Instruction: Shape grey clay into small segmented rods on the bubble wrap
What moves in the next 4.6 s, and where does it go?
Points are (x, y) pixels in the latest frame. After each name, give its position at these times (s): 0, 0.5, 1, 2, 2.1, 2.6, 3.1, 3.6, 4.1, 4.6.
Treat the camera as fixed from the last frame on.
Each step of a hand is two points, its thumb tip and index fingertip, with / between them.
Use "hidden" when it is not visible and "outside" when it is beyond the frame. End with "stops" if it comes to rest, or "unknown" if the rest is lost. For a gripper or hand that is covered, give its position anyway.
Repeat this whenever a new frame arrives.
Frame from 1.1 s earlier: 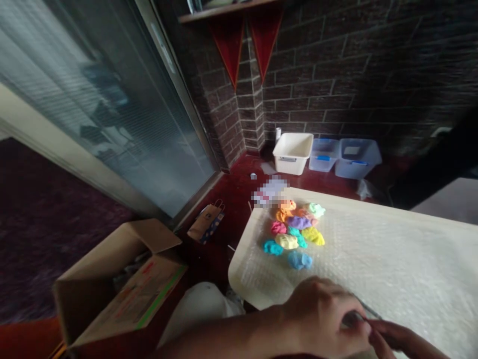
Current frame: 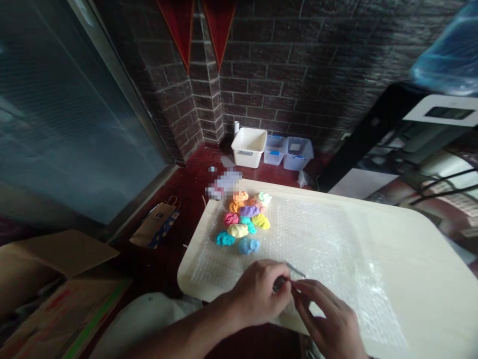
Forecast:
left hand: (288, 288)/(289, 291) (286, 289)/(290, 298) (279, 281)/(282, 290) (286, 280)/(293, 278) (284, 279)/(292, 278) (282, 276)/(291, 277) (285, 275)/(292, 275) (284, 274)/(290, 276) (284, 274)/(290, 275) (285, 273)/(292, 272)
right hand: (299, 298)/(288, 289) (298, 303)/(293, 302) (314, 284)/(312, 289) (320, 278)/(310, 272) (318, 280)/(308, 273) (314, 290)/(315, 291) (335, 278)/(326, 276) (333, 276)/(331, 282) (393, 308)/(366, 323) (341, 287)/(342, 284)

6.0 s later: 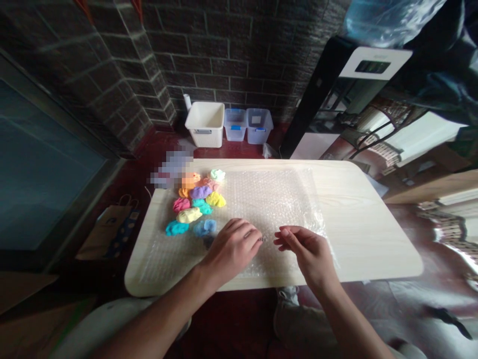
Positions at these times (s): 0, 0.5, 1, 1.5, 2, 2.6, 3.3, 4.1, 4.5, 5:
segmented grey clay rod: (264, 239) (244, 237) (236, 229) (241, 228) (246, 237) (247, 238) (247, 238) (246, 246) stops
left hand: (260, 240)/(259, 243) (248, 238)/(251, 236) (246, 230)/(249, 229) (249, 231)/(251, 230) (256, 243)/(254, 235) (257, 244)/(255, 237) (256, 242)/(255, 238) (259, 251)/(257, 244) stops
right hand: (281, 230)/(280, 234) (271, 237)/(266, 234) (265, 241)/(267, 243) (270, 243)/(274, 250) (270, 255)/(271, 243) (273, 260)/(283, 256) (283, 248)/(279, 253) (271, 246)/(272, 243) (270, 250)/(277, 251) (269, 251)/(272, 241)

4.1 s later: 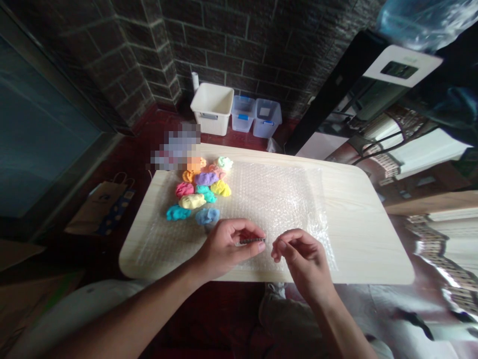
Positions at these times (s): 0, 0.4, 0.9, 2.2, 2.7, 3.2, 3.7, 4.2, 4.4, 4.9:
grey clay lump: hidden hidden hidden hidden hidden hidden hidden (236, 238) (239, 237) (248, 235)
segmented grey clay rod: (253, 240) (252, 239) (252, 239) (253, 243) (251, 243) (253, 243) (258, 241) (276, 220) (271, 223) (272, 225)
left hand: (267, 246)/(264, 239) (265, 245)/(263, 238) (266, 245)/(264, 239) (266, 249)/(267, 247) (266, 248)/(266, 248) (265, 248)/(267, 249) (266, 247)/(267, 240) (242, 238)/(248, 230) (238, 241)/(244, 235) (252, 240)/(257, 237)
right hand: (279, 243)/(280, 240) (279, 247)/(286, 249) (278, 248)/(280, 238) (267, 252)/(269, 248) (268, 251)/(267, 249) (269, 251)/(268, 249) (269, 252)/(270, 248) (285, 222)/(282, 228) (282, 224)/(279, 231) (285, 229)/(281, 231)

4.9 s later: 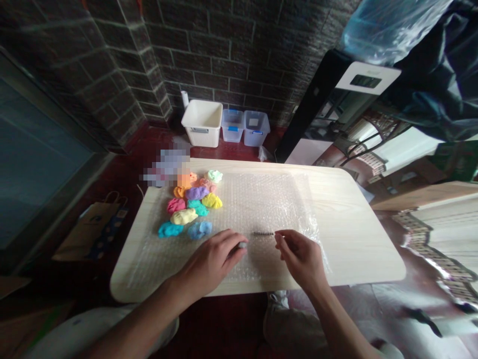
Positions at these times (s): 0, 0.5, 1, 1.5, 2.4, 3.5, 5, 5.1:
grey clay lump: (240, 245) (238, 257) (242, 255) (243, 254) (245, 255) (244, 254) (239, 270) (238, 270)
left hand: (244, 250)/(249, 247) (253, 259)/(253, 246) (254, 264)/(256, 255) (251, 262)/(255, 253) (252, 263)/(256, 252) (253, 258)/(256, 256) (257, 254)/(259, 263) (258, 255)/(256, 266)
right hand: (276, 236)/(273, 238) (254, 264)/(250, 261) (254, 257)/(250, 257) (253, 256)/(249, 259) (253, 259)/(253, 260) (257, 259)/(253, 259) (255, 264)/(248, 254) (256, 265)/(246, 259)

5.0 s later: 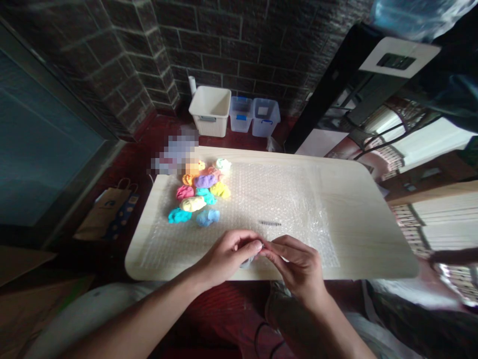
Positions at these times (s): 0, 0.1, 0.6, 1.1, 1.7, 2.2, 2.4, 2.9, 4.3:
grey clay lump: (248, 258) (247, 258) (232, 234) hidden hidden (216, 225) stops
left hand: (266, 244)/(267, 253) (267, 245)/(264, 255) (247, 231)/(247, 241) (243, 235)/(243, 239) (253, 247)/(255, 234) (262, 243)/(260, 241) (266, 247)/(270, 249) (263, 241)/(267, 244) (259, 225)/(262, 225)
right hand: (264, 253)/(257, 244) (264, 255)/(255, 247) (277, 237)/(274, 241) (289, 230)/(285, 232) (274, 233)/(272, 256) (263, 247)/(262, 246) (265, 248)/(259, 240) (269, 247)/(264, 234) (314, 215)/(309, 221)

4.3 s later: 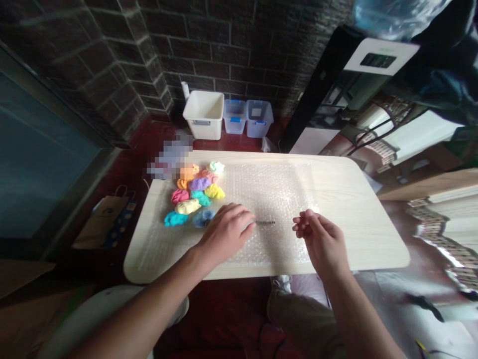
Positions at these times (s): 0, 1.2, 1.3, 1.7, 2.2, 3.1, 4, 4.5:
segmented grey clay rod: (265, 222) (265, 222) (265, 222) (265, 222) (265, 222) (265, 222) (261, 214) (253, 211)
left hand: (252, 223)/(255, 223) (270, 230)/(274, 239) (268, 228)/(273, 239) (250, 212)/(256, 223) (245, 214)/(248, 220) (254, 227)/(255, 224) (253, 218)/(255, 220) (245, 216)/(247, 217)
right hand: (303, 210)/(299, 216) (267, 240)/(261, 232) (269, 239)/(260, 232) (299, 212)/(294, 231) (287, 216)/(284, 217) (293, 213)/(290, 218) (290, 235)/(287, 230) (294, 237)/(289, 245)

